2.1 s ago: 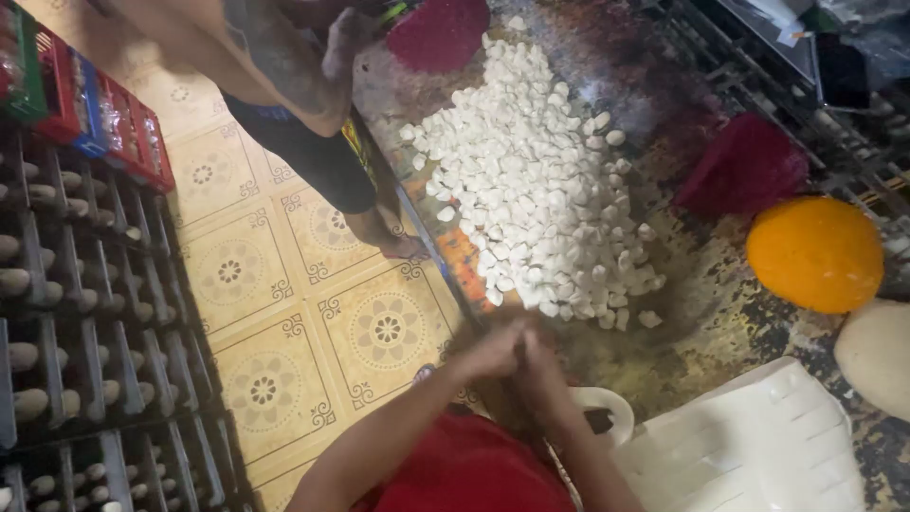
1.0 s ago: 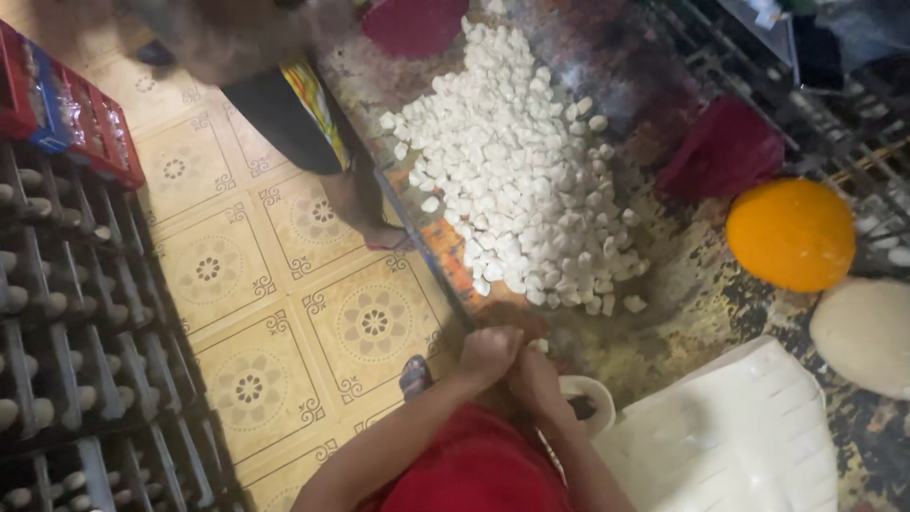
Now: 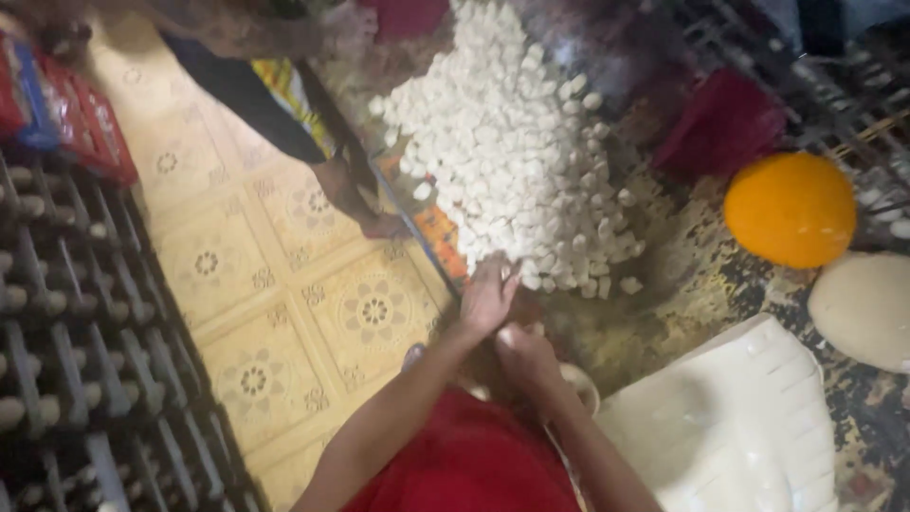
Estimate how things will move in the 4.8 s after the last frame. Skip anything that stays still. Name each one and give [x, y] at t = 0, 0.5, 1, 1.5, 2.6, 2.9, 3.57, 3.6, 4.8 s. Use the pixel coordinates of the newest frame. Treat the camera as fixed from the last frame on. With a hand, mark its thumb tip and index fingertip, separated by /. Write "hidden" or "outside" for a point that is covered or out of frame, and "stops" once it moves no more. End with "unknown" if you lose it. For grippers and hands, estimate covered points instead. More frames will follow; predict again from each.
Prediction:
long white dough strip: [579, 380] [576, 383] [566, 396] [510, 336] [565, 386] [571, 385] [567, 388] [567, 388] [572, 375]
left hand: [516, 277]/[505, 262] [514, 327]/[499, 343] [503, 342]/[502, 336] [500, 273]/[493, 256] [512, 335]/[508, 347] [524, 295]/[510, 316] [520, 326]/[504, 340] [519, 323]/[504, 338] [537, 331]/[535, 323]
right hand: [508, 343]/[509, 345] [484, 369]/[495, 354] [496, 352]/[497, 340] [500, 339]/[511, 339] [495, 364]/[499, 346] [499, 354]/[507, 362] [501, 358]/[509, 340] [501, 358]/[508, 338] [518, 347]/[527, 333]

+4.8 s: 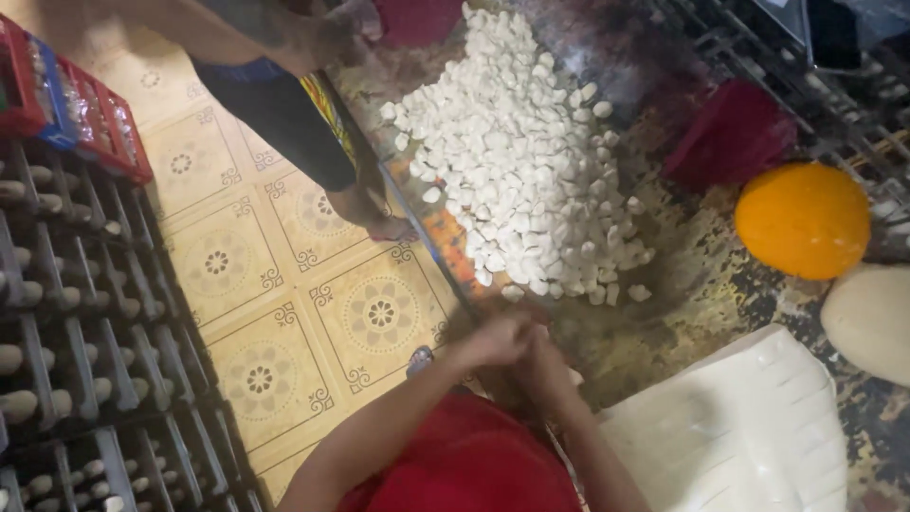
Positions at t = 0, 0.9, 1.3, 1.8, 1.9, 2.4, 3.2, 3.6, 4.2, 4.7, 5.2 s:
long white dough strip: [574, 378] [541, 348] [569, 443] [559, 440] [563, 448] hidden hidden [565, 442] [555, 379] [546, 327] hidden
left hand: [540, 334]/[539, 325] [563, 295]/[544, 313] [540, 332]/[536, 324] [530, 323]/[513, 337] [526, 302]/[507, 323] [523, 346]/[515, 361] [522, 357]/[520, 357] [530, 311]/[511, 331] [524, 325]/[515, 349] [544, 268]/[529, 225] [534, 356]/[524, 376]
right hand: [521, 348]/[530, 335] [536, 356]/[548, 361] [535, 356]/[554, 323] [509, 357]/[525, 359] [500, 365]/[509, 366] [510, 380]/[523, 350] [519, 365]/[522, 344] [504, 350]/[520, 353] [515, 360]/[527, 313] [537, 327]/[538, 323] [528, 376]/[523, 373]

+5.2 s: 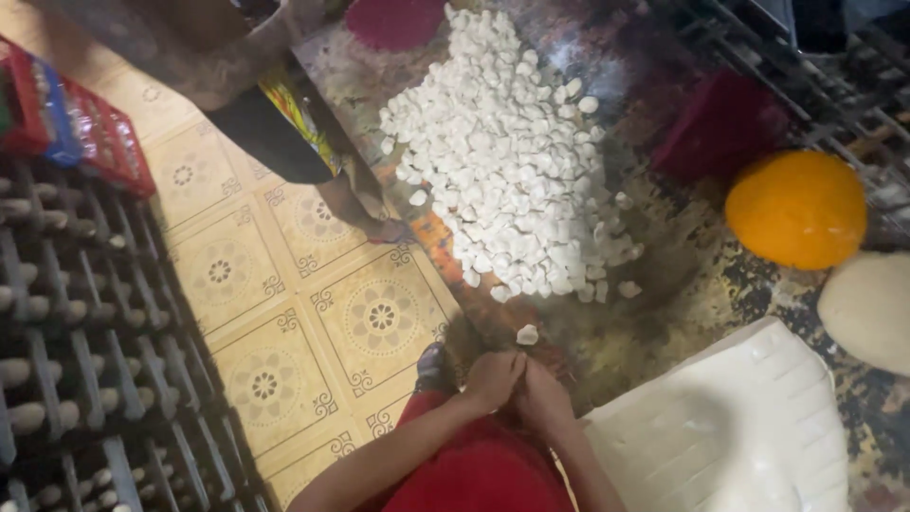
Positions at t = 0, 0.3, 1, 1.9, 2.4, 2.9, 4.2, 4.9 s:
long white dough strip: hidden hidden hidden [708, 379] [697, 380] [561, 372] [632, 456] [653, 423]
left hand: [523, 355]/[514, 375] [486, 302]/[472, 320] [509, 389]/[521, 381] [721, 341]/[704, 332] [761, 345]/[767, 327] [474, 345]/[498, 327] [536, 343]/[537, 344] [551, 346]/[537, 358]
right hand: [516, 376]/[512, 372] [476, 343]/[486, 356] [512, 364]/[505, 373] [786, 408]/[788, 397] [806, 369]/[817, 349] [651, 410]/[677, 402] [729, 502]/[761, 479] [520, 389]/[532, 383]

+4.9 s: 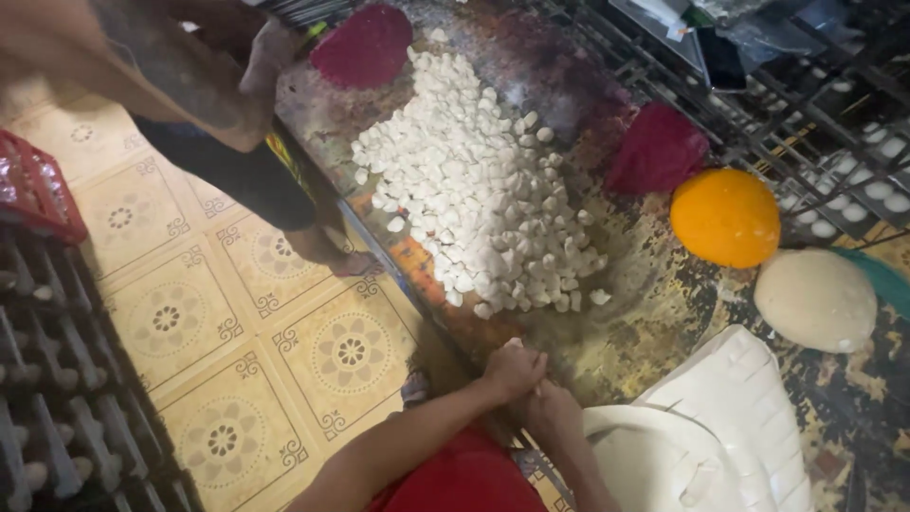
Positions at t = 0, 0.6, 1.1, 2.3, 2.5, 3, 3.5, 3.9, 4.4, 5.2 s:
long white dough strip: [647, 417] [660, 419] [665, 425] [684, 429] [686, 421] [682, 425] [676, 427] [682, 430] stops
left hand: [546, 355]/[533, 369] [540, 372]/[528, 380] [573, 342]/[571, 321] [563, 360]/[546, 373] [579, 339]/[561, 346] [566, 373]/[552, 381] [579, 362]/[583, 346] [579, 357]/[560, 375] [575, 382]/[574, 379] [573, 383]/[561, 393]
right hand: [524, 398]/[533, 392] [524, 396]/[534, 373] [540, 393]/[565, 372] [538, 387]/[545, 384] [557, 396]/[561, 394] [547, 395]/[557, 383] [571, 375]/[580, 363] [561, 389]/[566, 384] [572, 386]/[576, 356] [567, 394]/[573, 367]

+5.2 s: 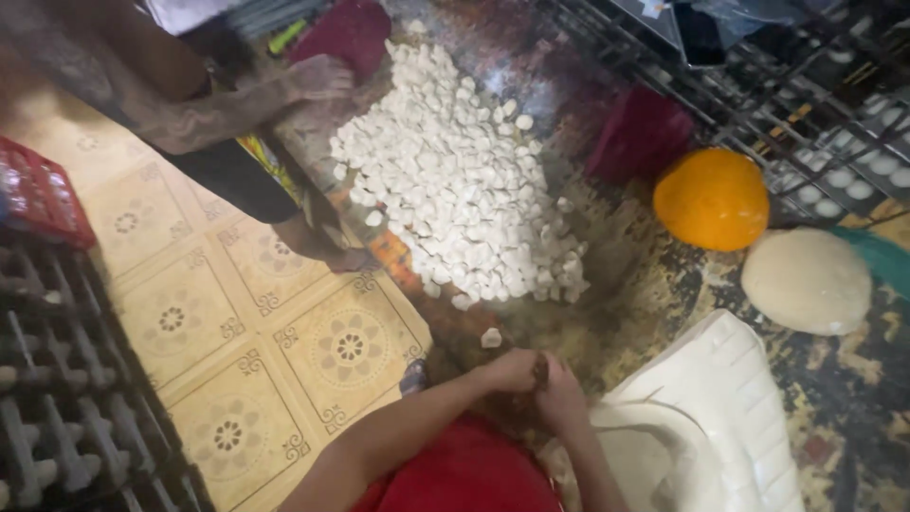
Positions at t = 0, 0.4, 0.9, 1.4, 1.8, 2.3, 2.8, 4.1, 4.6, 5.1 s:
long white dough strip: [654, 415] [653, 417] [654, 420] [664, 419] [657, 419] [668, 429] [652, 430] [649, 432] [649, 436] [650, 451]
left hand: [542, 372]/[531, 382] [549, 337]/[534, 350] [548, 361]/[536, 376] [562, 324]/[551, 299] [558, 355]/[540, 370] [537, 375]/[541, 365] [548, 306]/[540, 299] [557, 346]/[540, 361] [543, 386]/[535, 392] [566, 322]/[561, 281]
right hand: [536, 383]/[543, 356] [532, 387]/[536, 383] [534, 388]/[540, 369] [547, 372]/[558, 360] [548, 388]/[547, 386] [533, 387]/[542, 368] [511, 380]/[522, 380] [543, 389]/[547, 386] [544, 403]/[548, 374] [537, 375]/[551, 372]

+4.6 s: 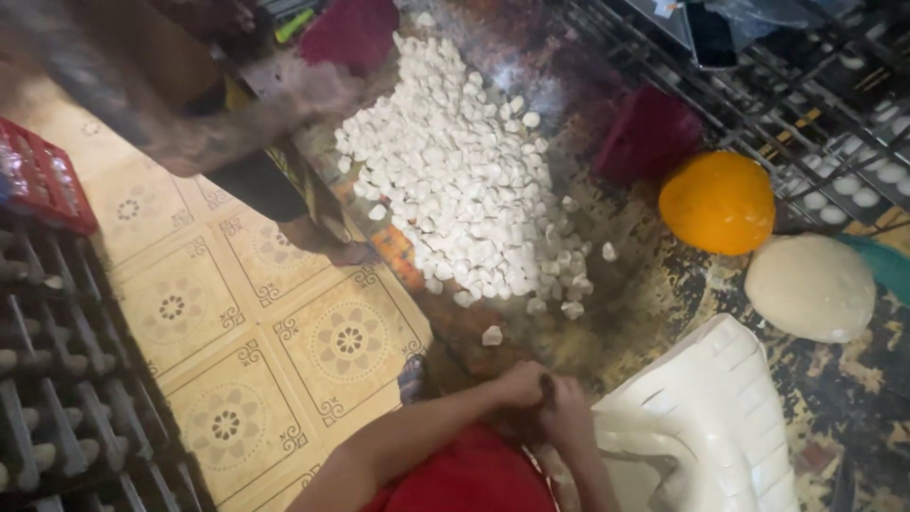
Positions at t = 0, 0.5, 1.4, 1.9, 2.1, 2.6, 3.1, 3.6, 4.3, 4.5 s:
long white dough strip: [651, 442] [652, 458] [651, 454] [630, 457] [631, 457] [627, 450] [618, 434] [564, 454] [555, 456] [555, 458]
left hand: [546, 389]/[538, 394] [572, 326]/[568, 284] [568, 350]/[547, 368] [539, 391]/[538, 390] [543, 386]/[543, 391] [564, 342]/[551, 344] [554, 368]/[538, 382] [563, 341]/[562, 310] [567, 320]/[554, 294] [553, 359]/[552, 348]
right hand: [546, 406]/[551, 377] [541, 378]/[555, 375] [538, 392]/[549, 401] [544, 406]/[546, 392] [544, 407]/[553, 399] [530, 399]/[541, 400] [538, 394]/[544, 391] [556, 360]/[568, 349] [541, 379]/[549, 377] [537, 366]/[543, 359]

